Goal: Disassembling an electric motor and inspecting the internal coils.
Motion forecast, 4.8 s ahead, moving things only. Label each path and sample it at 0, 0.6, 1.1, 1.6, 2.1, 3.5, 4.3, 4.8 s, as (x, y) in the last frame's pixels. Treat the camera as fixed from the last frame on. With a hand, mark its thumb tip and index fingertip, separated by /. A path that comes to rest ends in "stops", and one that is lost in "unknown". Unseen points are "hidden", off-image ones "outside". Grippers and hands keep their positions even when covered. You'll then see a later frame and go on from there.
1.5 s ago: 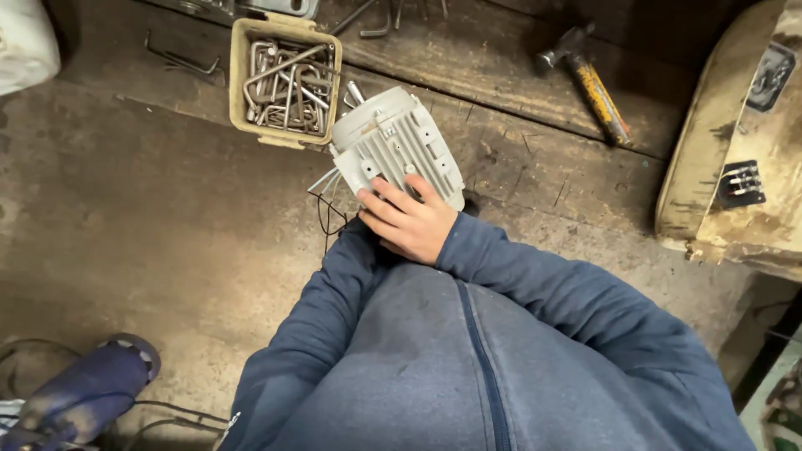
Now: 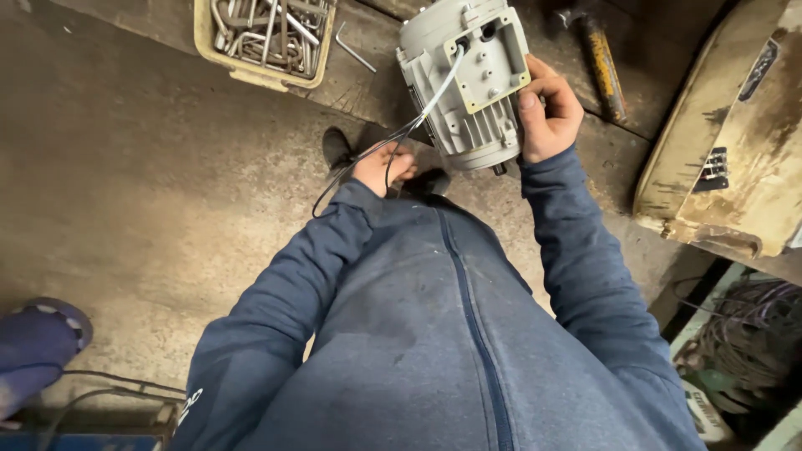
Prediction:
light grey electric motor: (466, 81) (493, 62) (519, 51) (578, 61) (578, 61) (578, 61) (453, 80) (395, 99)
hammer with yellow handle: (600, 63) (600, 63) (600, 63) (600, 63) (600, 63) (600, 63) (594, 60) (554, 120)
round grey motor end cap: (485, 158) (509, 149) (530, 144) (606, 142) (606, 142) (606, 142) (479, 154) (422, 166)
left hand: (408, 159)/(408, 154) (371, 188)/(365, 185) (377, 247)/(377, 238) (453, 170)/(464, 137) (500, 175)/(512, 139) (429, 183)/(433, 179) (409, 170)/(418, 177) (421, 158)/(426, 167)
right hand: (523, 98)/(522, 94) (524, 84)/(519, 78) (526, 105)/(530, 70) (468, 208)/(482, 175) (539, 159)/(551, 146) (562, 80)/(593, 49) (572, 69)/(599, 44) (560, 142)/(555, 102)

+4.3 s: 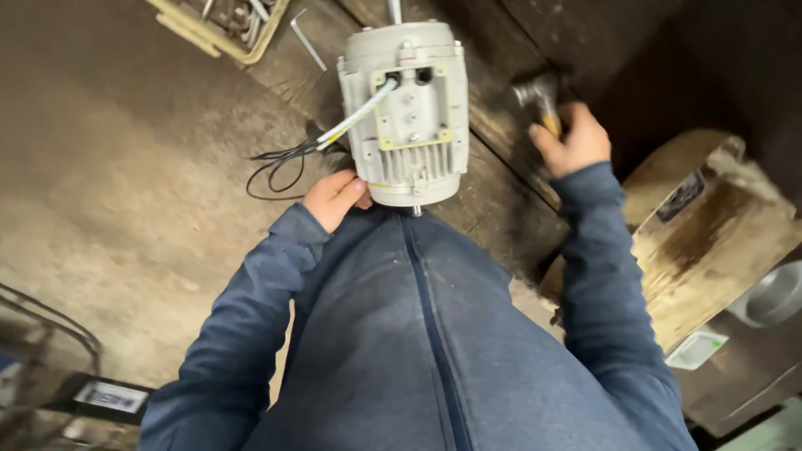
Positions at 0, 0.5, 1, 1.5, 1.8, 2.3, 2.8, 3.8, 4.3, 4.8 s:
light grey electric motor: (405, 113) (342, 114) (340, 119) (342, 118) (339, 118) (340, 115) (345, 112) (395, 102) (393, 96) (385, 92)
hammer with yellow handle: (553, 128) (444, 182) (432, 186) (429, 186) (440, 181) (457, 177) (530, 158) stops
round grey motor end cap: (415, 194) (356, 189) (347, 197) (349, 197) (347, 197) (349, 196) (361, 190) (405, 179) (400, 182) (393, 175)
left hand: (359, 181)/(368, 190) (372, 173)/(376, 184) (372, 174)/(375, 183) (374, 174)/(377, 183) (373, 175)/(377, 183) (373, 174)/(378, 183) (371, 179)/(376, 182) (370, 168)/(356, 128) (372, 172)/(356, 124) (377, 177)/(363, 134)
right hand: (534, 129)/(562, 114) (503, 198)/(506, 159) (492, 192)/(494, 158) (483, 190)/(489, 171) (489, 186)/(484, 155) (492, 186)/(497, 163) (526, 150)/(536, 136) (434, 154)/(438, 113) (432, 160)/(439, 127) (438, 160)/(436, 129)

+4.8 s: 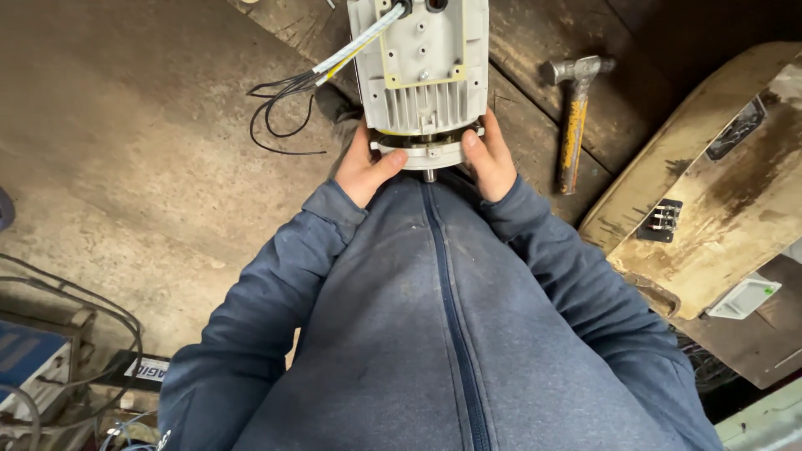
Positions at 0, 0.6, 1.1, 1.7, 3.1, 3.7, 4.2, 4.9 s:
light grey electric motor: (420, 53) (418, 53) (418, 48) (420, 55) (421, 51) (416, 52) (416, 58) (421, 92)
round grey motor end cap: (427, 155) (425, 156) (426, 155) (426, 155) (425, 148) (423, 148) (426, 148) (445, 164)
left hand: (401, 154)/(386, 105) (399, 154)/(388, 112) (397, 152)/(387, 110) (394, 151)/(386, 107) (395, 144)/(383, 101) (397, 143)/(374, 93) (396, 179)/(392, 117) (410, 175)/(452, 174)
right hand: (469, 134)/(467, 99) (466, 136)/(465, 101) (463, 148)/(464, 101) (466, 147)/(462, 103) (466, 137)/(460, 96) (468, 135)/(457, 95) (463, 145)/(464, 97) (456, 172)/(474, 120)

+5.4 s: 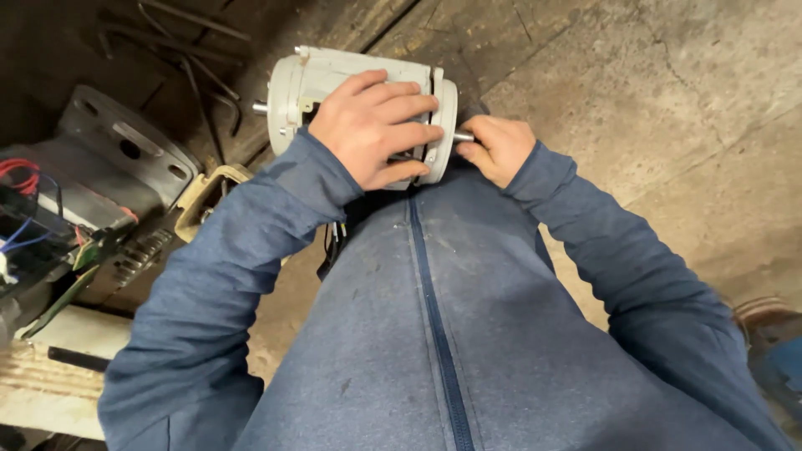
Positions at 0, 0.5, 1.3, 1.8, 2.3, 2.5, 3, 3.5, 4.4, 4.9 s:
left hand: (419, 169)/(436, 128) (423, 170)/(432, 125) (423, 166)/(443, 109) (420, 164)/(439, 109) (421, 163)/(424, 138) (421, 161)/(416, 145) (419, 162)/(420, 143) stops
right hand: (459, 147)/(463, 133) (455, 150)/(461, 134) (455, 136)/(455, 150) (452, 139)/(456, 140) (451, 148)/(453, 128) (450, 149)/(452, 131) (455, 134)/(455, 145) (460, 125)/(461, 149) (451, 140)/(458, 132) (453, 146)/(462, 130)

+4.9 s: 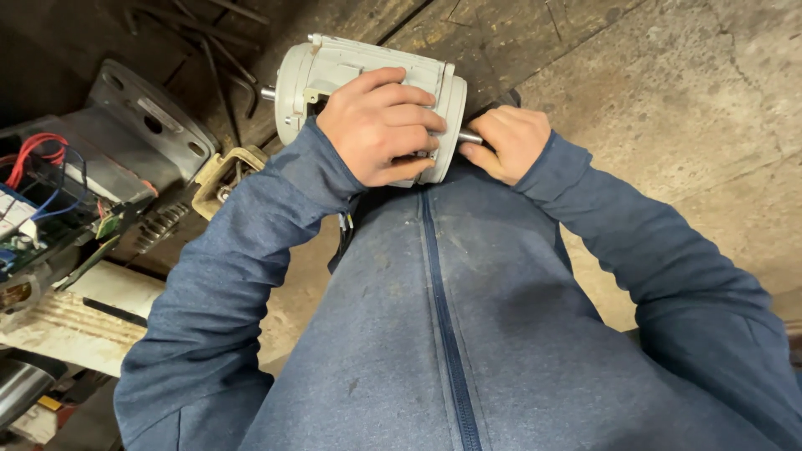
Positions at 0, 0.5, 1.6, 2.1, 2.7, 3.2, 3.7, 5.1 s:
light grey electric motor: (368, 106) (369, 106) (373, 110) (372, 108) (374, 107) (374, 99) (377, 100) (447, 101)
round grey motor end cap: (451, 132) (452, 129) (455, 134) (456, 132) (459, 130) (459, 123) (458, 123) (518, 128)
left hand: (426, 161)/(425, 142) (423, 161)/(422, 142) (419, 160)/(421, 141) (420, 158)/(419, 140) (420, 156)/(421, 138) (419, 150)/(417, 133) (410, 151)/(416, 121) (428, 59)/(412, 51)
right hand: (464, 149)/(474, 132) (457, 148)/(469, 129) (459, 143)/(466, 130) (469, 132)/(470, 146) (470, 128)/(472, 148) (475, 112)/(477, 148) (455, 158)/(469, 100) (467, 184)/(515, 70)

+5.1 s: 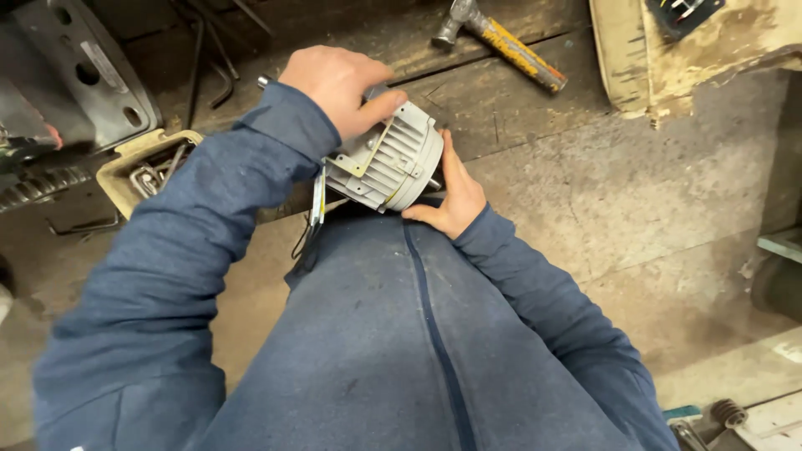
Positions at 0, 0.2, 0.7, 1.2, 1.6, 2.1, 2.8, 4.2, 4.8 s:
light grey electric motor: (363, 140) (351, 139) (351, 139) (358, 132) (364, 129) (374, 124) (369, 120) (363, 119) (339, 147)
hammer with yellow handle: (504, 44) (504, 44) (478, 90) (450, 172) (430, 187) (393, 168) (433, 137) (403, 118) (403, 118)
round grey motor end cap: (420, 174) (410, 184) (410, 184) (418, 186) (424, 185) (437, 178) (431, 173) (427, 163) (396, 108)
left hand: (398, 105)/(379, 94) (332, 82)/(324, 65) (341, 244)/(278, 217) (347, 229)/(279, 193) (344, 230)/(270, 193) (343, 229)/(273, 195) (342, 227)/(273, 192) (223, 116)/(222, 91) (255, 234)/(245, 213)
right hand: (404, 216)/(453, 129) (434, 191)/(456, 117) (476, 108)/(495, 71) (482, 166)/(457, 156) (461, 183)/(448, 177) (441, 169)/(424, 161) (470, 139)/(461, 122) (372, 212)/(377, 191) (389, 124)/(381, 110)

